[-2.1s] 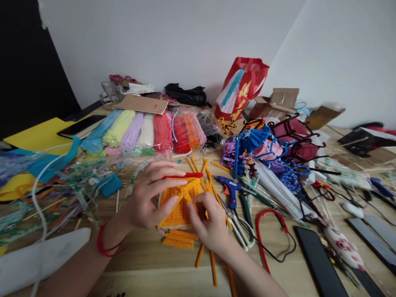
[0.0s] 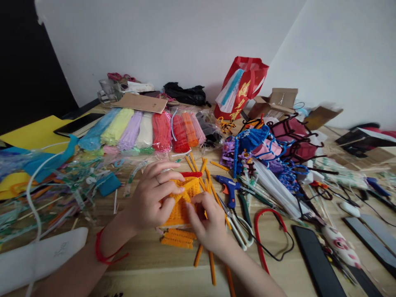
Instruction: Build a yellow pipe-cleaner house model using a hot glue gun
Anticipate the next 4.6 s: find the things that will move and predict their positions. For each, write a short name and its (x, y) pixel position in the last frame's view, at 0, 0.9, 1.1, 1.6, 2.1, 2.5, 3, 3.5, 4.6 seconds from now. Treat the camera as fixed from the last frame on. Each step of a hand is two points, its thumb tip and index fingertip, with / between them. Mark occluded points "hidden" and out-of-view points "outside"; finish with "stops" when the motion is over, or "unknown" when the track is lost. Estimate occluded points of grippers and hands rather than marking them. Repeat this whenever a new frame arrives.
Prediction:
left hand: (171, 190)/(182, 197) (169, 189)/(185, 193) (172, 187)/(184, 195) (171, 184)/(185, 193) (172, 187)/(182, 195) (167, 182)/(184, 190) (172, 183)/(182, 194) (174, 183)/(181, 195) (168, 185)/(185, 188)

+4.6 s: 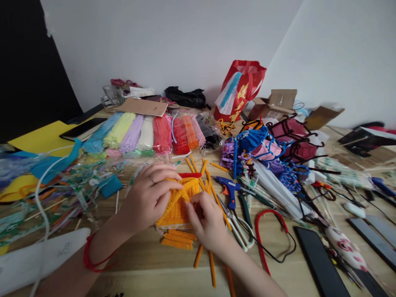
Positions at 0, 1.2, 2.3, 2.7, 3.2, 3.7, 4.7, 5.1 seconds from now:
left hand: (166, 185)/(183, 188) (171, 184)/(179, 195) (173, 173)/(188, 184) (172, 175)/(187, 186) (173, 175)/(192, 186) (166, 169)/(179, 176) (179, 178)/(189, 177) (184, 178)/(188, 181)
right hand: (191, 205)/(190, 209) (190, 206)/(190, 211) (189, 184)/(184, 181) (191, 185)/(186, 186) (195, 185)/(192, 188) (191, 187)/(184, 191) (208, 178)/(204, 182) (214, 173)/(210, 181)

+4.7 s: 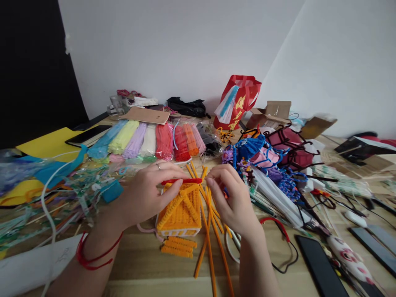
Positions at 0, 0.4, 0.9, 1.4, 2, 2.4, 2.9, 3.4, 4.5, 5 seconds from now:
left hand: (183, 182)/(191, 181) (187, 181)/(191, 183) (187, 180)/(192, 181) (175, 164)/(178, 163) (171, 162)/(173, 162) (178, 169)/(180, 169) (180, 171)/(181, 172) (183, 179)/(184, 185) (188, 181)/(192, 184) (193, 188)/(195, 191)
right hand: (210, 182)/(206, 185) (215, 176)/(212, 184) (218, 174)/(219, 181) (219, 180)/(217, 183) (191, 193)/(186, 196) (200, 186)/(196, 189) (192, 194)/(186, 196) (195, 192)/(188, 194) (188, 190)/(186, 192) (205, 187)/(201, 189)

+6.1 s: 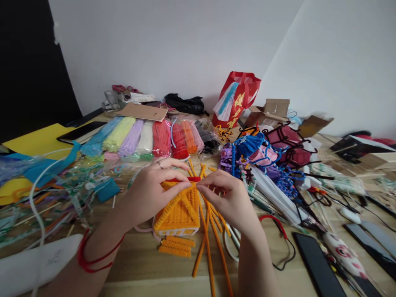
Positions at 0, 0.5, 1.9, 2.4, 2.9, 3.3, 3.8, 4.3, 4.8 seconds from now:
left hand: (188, 181)/(189, 187) (188, 183)/(187, 186) (188, 181)/(188, 187) (185, 177)/(188, 181) (190, 183)/(187, 189) (186, 177)/(188, 182) (190, 185)/(200, 180) (192, 192)/(200, 195) (160, 156)/(156, 160)
right hand: (199, 186)/(195, 189) (199, 185)/(196, 188) (198, 183)/(196, 186) (187, 187)/(185, 191) (198, 182)/(195, 184) (190, 182)/(189, 186) (193, 181)/(185, 193) (196, 194)/(182, 202) (205, 173)/(202, 169)

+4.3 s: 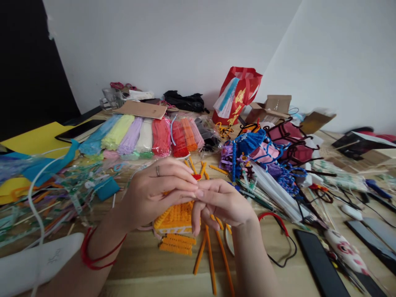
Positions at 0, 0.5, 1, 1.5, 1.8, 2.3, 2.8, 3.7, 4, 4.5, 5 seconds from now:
left hand: (192, 190)/(200, 193) (158, 154)/(155, 157) (167, 169)/(171, 168) (171, 168)/(172, 170) (177, 199)/(182, 186) (178, 195)/(182, 190) (181, 194)/(181, 193) (180, 189)/(181, 190) (180, 188)/(180, 187) (180, 181)/(182, 181) (184, 179)/(185, 179)
right hand: (197, 192)/(182, 200) (205, 171)/(202, 167) (200, 176)/(196, 174) (199, 179)/(193, 176) (190, 197)/(186, 185) (182, 200)/(179, 189) (183, 200)/(179, 188) (181, 201)/(180, 188) (181, 201)/(179, 188) (182, 202)/(181, 187) (181, 185)/(178, 186)

